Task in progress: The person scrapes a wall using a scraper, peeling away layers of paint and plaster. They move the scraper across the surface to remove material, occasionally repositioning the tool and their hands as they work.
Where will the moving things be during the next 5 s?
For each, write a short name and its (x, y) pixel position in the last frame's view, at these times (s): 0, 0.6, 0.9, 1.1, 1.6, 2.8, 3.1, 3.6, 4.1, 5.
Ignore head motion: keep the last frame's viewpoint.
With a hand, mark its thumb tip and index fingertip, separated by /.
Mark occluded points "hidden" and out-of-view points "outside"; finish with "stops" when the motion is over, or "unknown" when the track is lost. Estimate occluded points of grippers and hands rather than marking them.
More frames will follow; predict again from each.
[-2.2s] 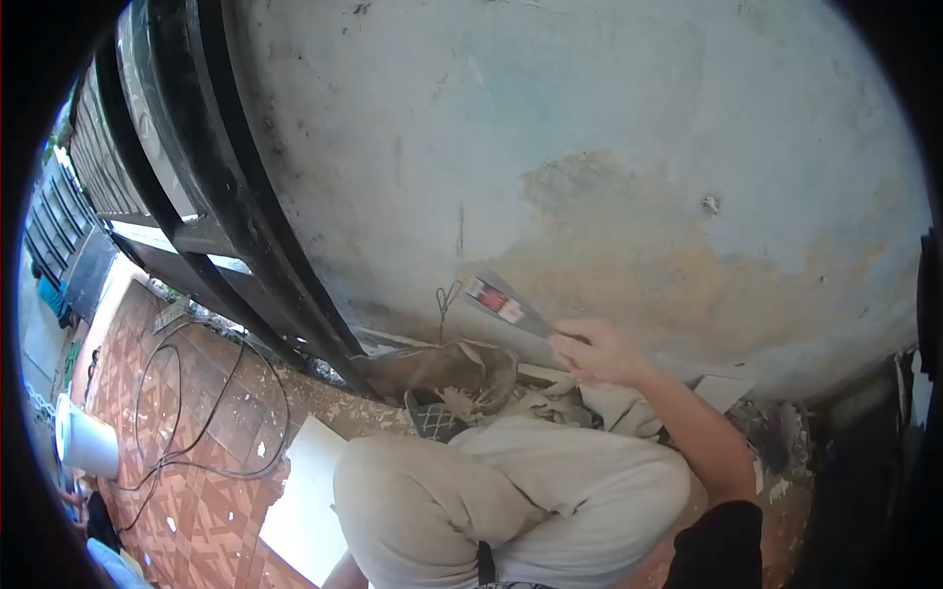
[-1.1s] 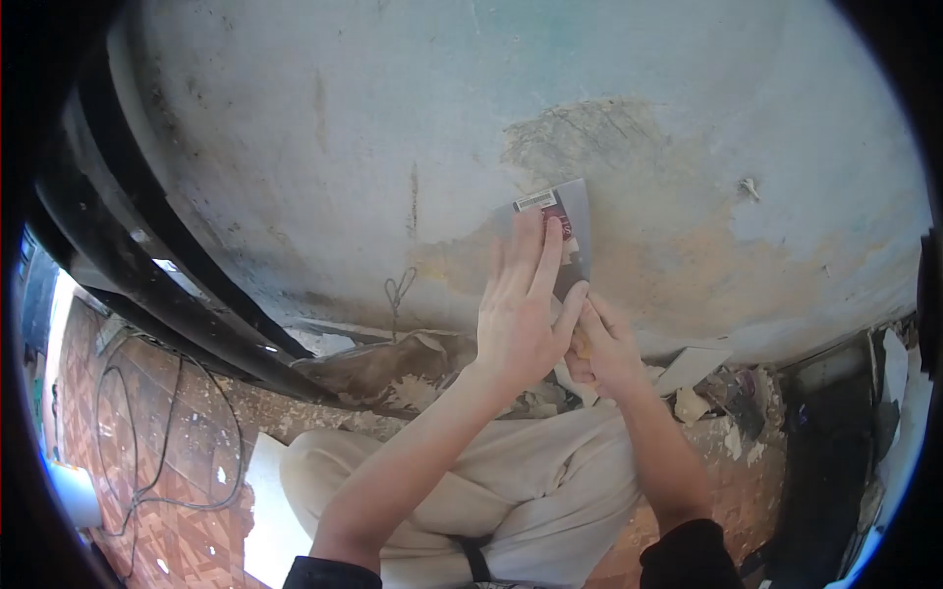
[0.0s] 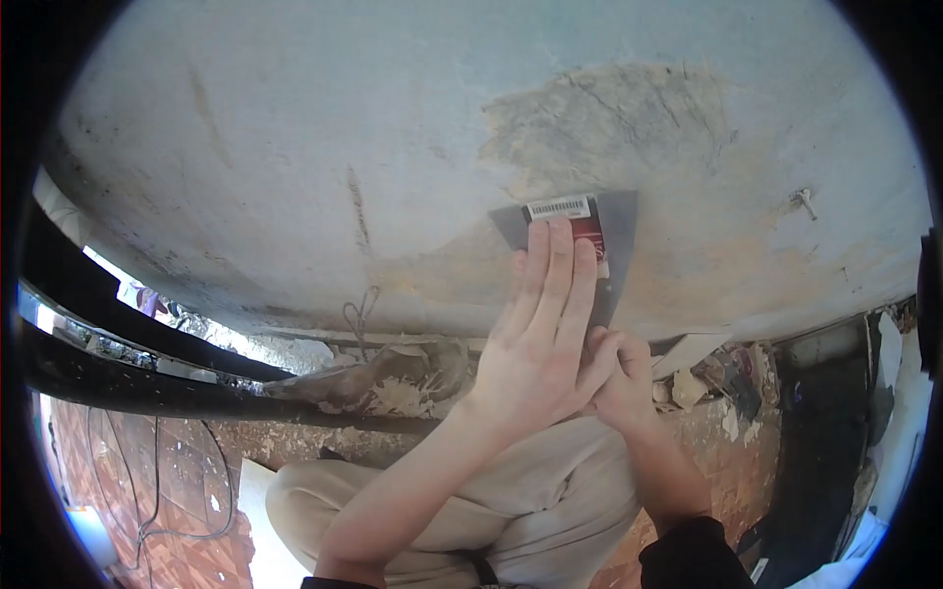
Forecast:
metal scraper with red label and yellow handle: (589, 292) (604, 291) (604, 296) (597, 288) (587, 283) (610, 289) (599, 267) (588, 278) (571, 251) (602, 285)
left hand: (613, 342)/(585, 245) (617, 348)/(602, 245) (615, 353)/(597, 249) (620, 351)/(594, 248) (613, 350)/(590, 244) (619, 357)/(617, 253) (595, 341)/(597, 238) (604, 352)/(601, 248) (589, 333)/(595, 234) (620, 356)/(616, 262)
right hand: (604, 329)/(590, 354) (605, 329)/(595, 360) (604, 327)/(591, 359) (608, 332)/(595, 365) (595, 326)/(586, 360) (610, 317)/(596, 362) (599, 300)/(593, 349) (602, 316)/(587, 363) (592, 296)/(570, 346) (638, 338)/(615, 296)

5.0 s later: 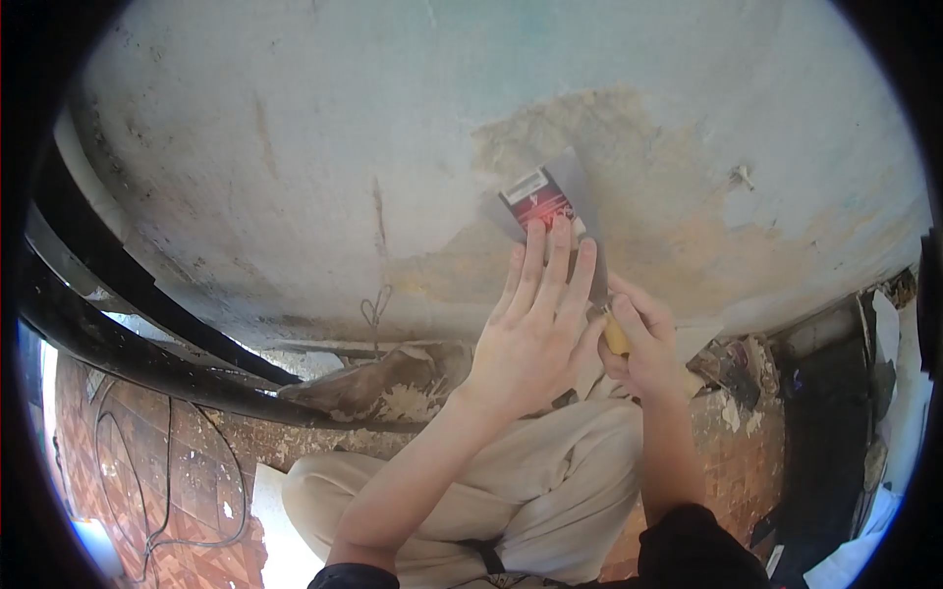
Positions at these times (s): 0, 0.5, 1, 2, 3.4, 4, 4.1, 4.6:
left hand: (594, 321)/(581, 241) (594, 343)/(589, 264) (586, 340)/(600, 262) (574, 334)/(594, 274) (557, 317)/(583, 258) (538, 301)/(565, 239) (537, 303)/(565, 242) (557, 316)/(557, 248)
right hand: (610, 307)/(590, 277) (588, 314)/(571, 294) (589, 315)/(570, 292) (591, 323)/(571, 305) (590, 306)/(567, 302) (591, 321)/(570, 299) (597, 328)/(579, 302) (590, 319)/(572, 297)

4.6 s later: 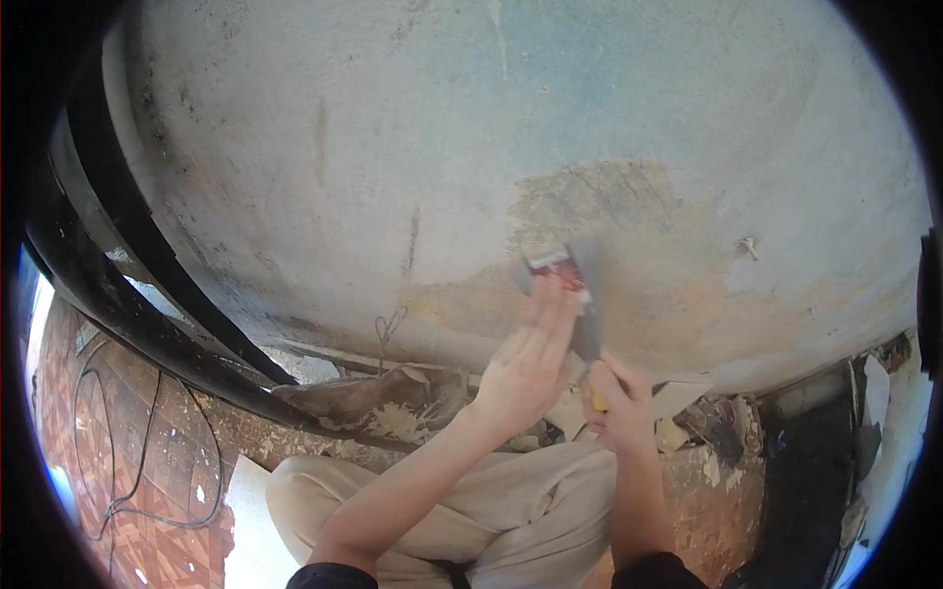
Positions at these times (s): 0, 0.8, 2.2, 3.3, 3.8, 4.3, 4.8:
metal scraper with red label and yellow handle: (576, 321) (590, 333) (574, 318) (575, 309) (580, 304) (598, 303) (550, 296)
left hand: (562, 358)/(572, 296) (566, 355)/(581, 300) (567, 364)/(584, 305) (567, 352)/(583, 292) (571, 355)/(589, 293) (570, 357)/(573, 282) (568, 351)/(566, 273)
right hand: (592, 365)/(578, 342) (607, 385)/(597, 348) (592, 374)/(587, 345) (597, 367)/(592, 341) (605, 373)/(607, 341) (617, 367)/(624, 336) (628, 360)/(634, 325)

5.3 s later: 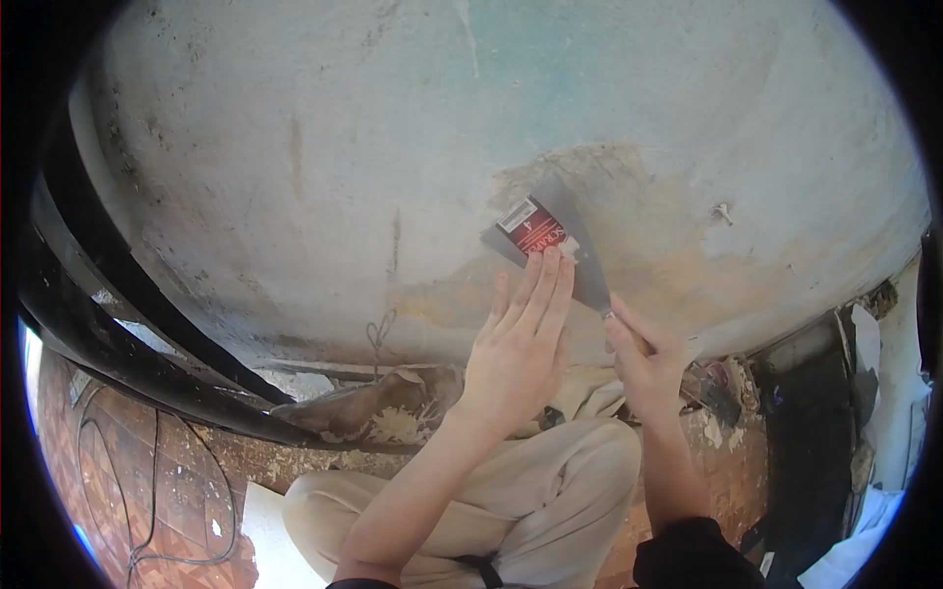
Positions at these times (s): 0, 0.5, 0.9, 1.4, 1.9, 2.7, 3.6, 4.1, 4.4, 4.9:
metal scraper with red label and yellow handle: (575, 275) (588, 262) (562, 255) (539, 272) (539, 309) (498, 318) (472, 333) (485, 325) (494, 321) (499, 310)
left hand: (565, 338)/(567, 263) (566, 344)/(562, 270) (544, 316)/(507, 235) (541, 320)/(536, 244) (529, 335)/(544, 257) (520, 326)/(534, 268) (514, 343)/(510, 292) (497, 318)/(469, 281) (506, 318)/(473, 282) (510, 318)/(471, 274)
right hand: (620, 324)/(624, 296) (637, 311)/(638, 283) (605, 307)/(607, 278) (576, 329)/(578, 306) (542, 351)/(526, 349) (467, 375)/(484, 351) (464, 377)/(487, 353) (498, 375)/(508, 373) (517, 365)/(524, 364) (522, 344)/(529, 333)

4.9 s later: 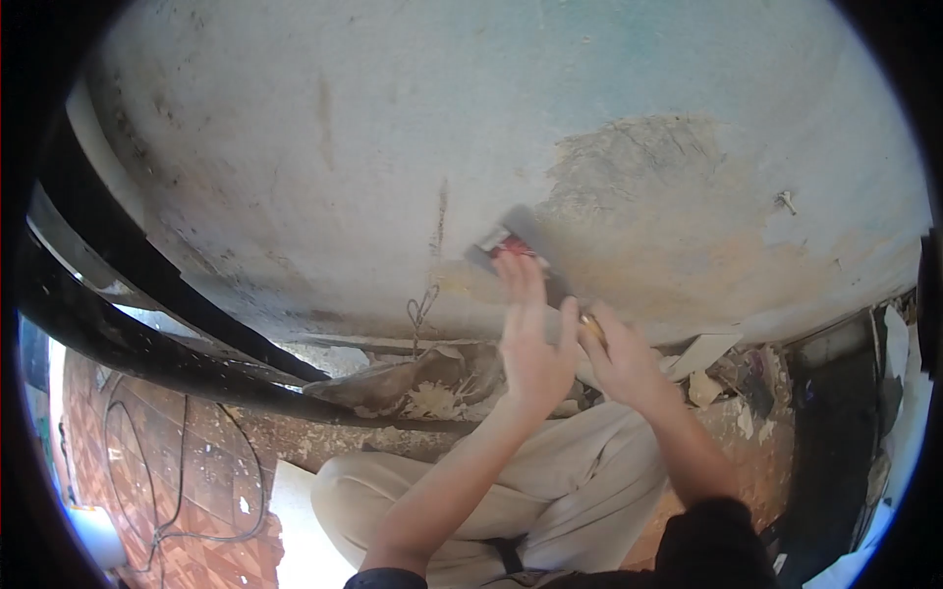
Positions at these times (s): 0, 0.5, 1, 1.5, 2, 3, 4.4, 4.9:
metal scraper with red label and yellow handle: (553, 290) (585, 314) (571, 315) (591, 325) (573, 302) (537, 316) (565, 311) (513, 341)
left hand: (565, 299)/(525, 250) (540, 280)/(514, 261) (538, 266)/(557, 277) (556, 267)/(576, 282) (543, 223)/(571, 228) (506, 254)/(532, 254) (537, 244)/(560, 244) (484, 288)/(505, 291)
right hand: (576, 327)/(582, 315) (604, 348)/(586, 315) (582, 361)/(568, 328) (600, 362)/(583, 347) (551, 347)/(542, 344) (518, 355)/(525, 348) (546, 342)/(549, 312) (509, 365)/(512, 363)

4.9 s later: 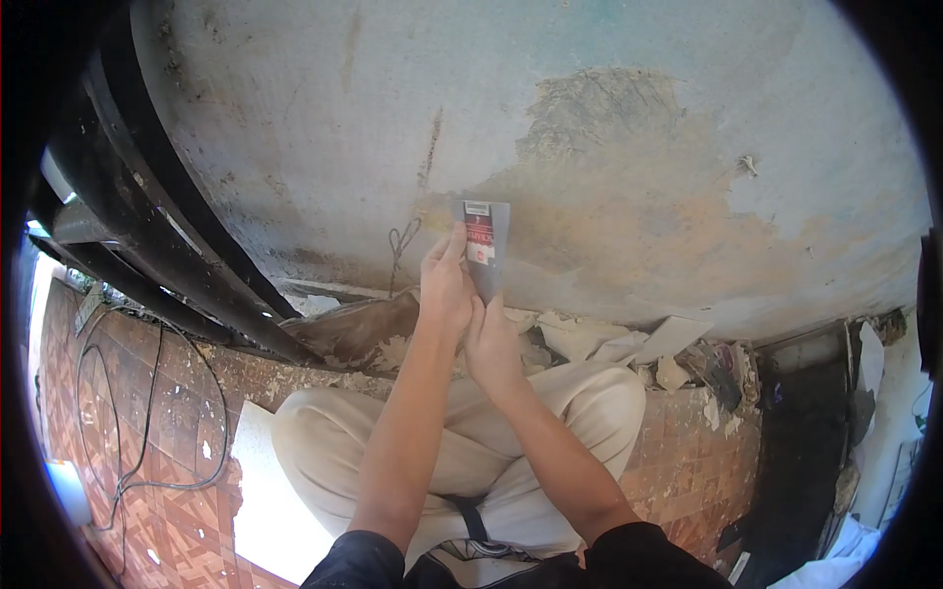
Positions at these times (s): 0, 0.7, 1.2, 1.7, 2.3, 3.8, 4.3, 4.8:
metal scraper with red label and yellow handle: (485, 275) (545, 237) (543, 246) (546, 247) (534, 251) (549, 224) stops
left hand: (463, 221)/(481, 226) (501, 196)/(520, 206) (505, 201)/(522, 214) (500, 202)/(519, 213) (493, 202)/(513, 211) (499, 167)/(523, 177) stops
right hand: (479, 300)/(483, 302) (548, 254)/(546, 279) (545, 265)/(545, 297) (542, 269)/(544, 289) (539, 278)/(533, 280) (545, 259)/(542, 269) (539, 251)/(539, 282) (542, 257)/(537, 272)

